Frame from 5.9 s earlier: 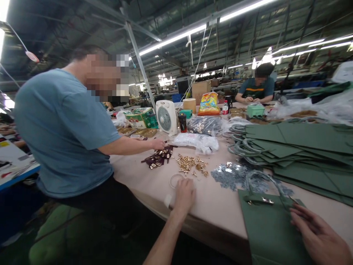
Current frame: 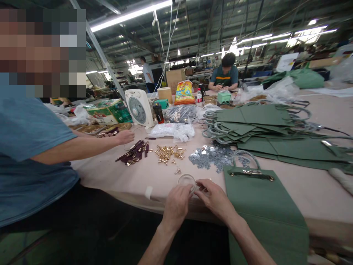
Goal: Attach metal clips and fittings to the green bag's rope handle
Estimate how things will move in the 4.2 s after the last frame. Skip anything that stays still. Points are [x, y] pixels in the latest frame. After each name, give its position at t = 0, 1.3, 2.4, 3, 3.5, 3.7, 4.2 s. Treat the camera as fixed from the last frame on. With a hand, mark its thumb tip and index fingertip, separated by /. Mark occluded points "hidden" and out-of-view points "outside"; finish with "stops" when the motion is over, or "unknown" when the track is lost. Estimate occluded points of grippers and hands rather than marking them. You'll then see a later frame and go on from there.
thin white tape roll: [186, 184] [191, 190] [162, 178] stops
gold metal clasp fitting: [211, 182] [211, 182] [211, 182] [240, 184] [256, 191] [261, 197] [273, 211]
left hand: [190, 194]/[193, 187] [200, 199]/[205, 200] [214, 183]/[209, 178] [241, 189]/[244, 188] [258, 197]/[264, 197] [267, 202]/[270, 201] [286, 219]/[285, 209]
right hand: [197, 191]/[195, 184] [206, 199]/[202, 198] [223, 174]/[222, 172] [247, 183]/[242, 180] [267, 192]/[261, 188] [280, 199]/[271, 189] [292, 217]/[278, 203]

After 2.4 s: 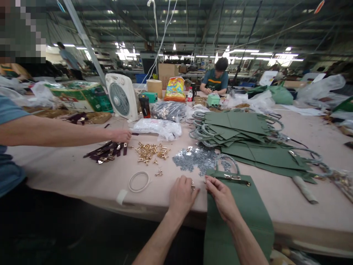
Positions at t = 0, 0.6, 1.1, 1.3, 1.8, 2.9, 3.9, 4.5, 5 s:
gold metal clasp fitting: [193, 187] [222, 193] [237, 202] [242, 208] [252, 223] [265, 234] [263, 244] [276, 264] [273, 263]
left hand: [196, 190]/[191, 185] [224, 201]/[227, 200] [242, 211]/[248, 212] [250, 217]/[253, 216] [266, 236]/[266, 225] [279, 246]/[282, 229] [280, 255]/[281, 254] outside outside
right hand: [207, 182]/[205, 178] [231, 194]/[226, 190] [251, 207]/[244, 200] [262, 214]/[253, 201] [273, 234]/[260, 219] [287, 244]/[273, 234] [281, 260]/[276, 251] outside unknown

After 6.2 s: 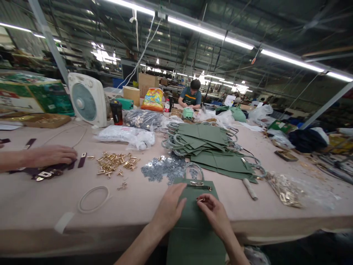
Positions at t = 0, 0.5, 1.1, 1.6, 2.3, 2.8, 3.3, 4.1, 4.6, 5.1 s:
green bag panel with rope handle: [193, 219] [194, 218] [196, 218] [198, 219] [197, 219] [197, 219] [199, 221] [197, 223] [198, 218] [205, 216]
gold metal clasp fitting: [201, 199] [201, 182] [202, 183] [202, 184] [202, 183] [200, 183] hidden hidden [201, 185] [216, 190]
left hand: [185, 200]/[188, 186] [186, 180]/[183, 181] [186, 178]/[195, 185] [185, 178]/[195, 185] [186, 178]/[195, 184] [186, 178]/[194, 185] [187, 179]/[193, 184] [186, 179]/[194, 183] [189, 180]/[191, 181] [203, 193]/[200, 185]
right hand: [198, 202]/[199, 200] [201, 185]/[201, 181] [203, 186]/[202, 182] [204, 186]/[202, 182] [204, 186]/[200, 183] [204, 187]/[198, 183] [203, 186]/[197, 183] [204, 192]/[196, 183] [205, 192]/[207, 183] [200, 221]/[213, 195]

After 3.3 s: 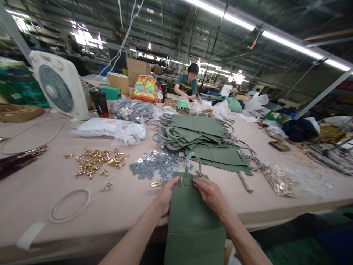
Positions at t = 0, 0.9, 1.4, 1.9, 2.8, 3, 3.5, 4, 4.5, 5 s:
green bag panel with rope handle: [193, 219] [190, 221] [191, 220] [209, 226] outside [228, 258] [198, 227] [202, 224] [198, 214] [196, 207]
gold metal clasp fitting: hidden hidden [195, 184] [212, 192] hidden hidden hidden hidden hidden hidden
left hand: [179, 178]/[187, 183] [179, 178]/[187, 183] [181, 181]/[184, 180] [196, 199]/[194, 186] [202, 236]/[219, 239] [190, 218]/[194, 211] [179, 199]/[173, 191] [193, 207]/[199, 195] [204, 206]/[202, 196] [204, 207]/[201, 191]
right hand: [197, 185]/[190, 182] [199, 191]/[190, 182] [200, 192]/[202, 181] [193, 229]/[209, 199] [277, 235]/[274, 242] [245, 215]/[244, 221] [217, 201]/[214, 198] [215, 196]/[217, 190] [197, 173]/[196, 169] [177, 167]/[177, 167]

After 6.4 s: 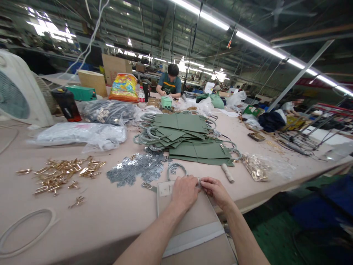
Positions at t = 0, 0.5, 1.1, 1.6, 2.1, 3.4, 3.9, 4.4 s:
green bag panel with rope handle: [190, 218] [190, 218] [191, 218] [187, 215] [180, 217] [186, 222] stops
left hand: [200, 189]/[197, 186] [204, 192]/[196, 185] [202, 193]/[195, 185] [197, 202]/[191, 194] [180, 213]/[176, 198] [178, 202]/[175, 187] stops
right hand: [201, 183]/[200, 183] [199, 184]/[198, 184] [197, 184]/[197, 184] [197, 180]/[199, 179] [155, 179]/[151, 178] [178, 188]/[177, 191] stops

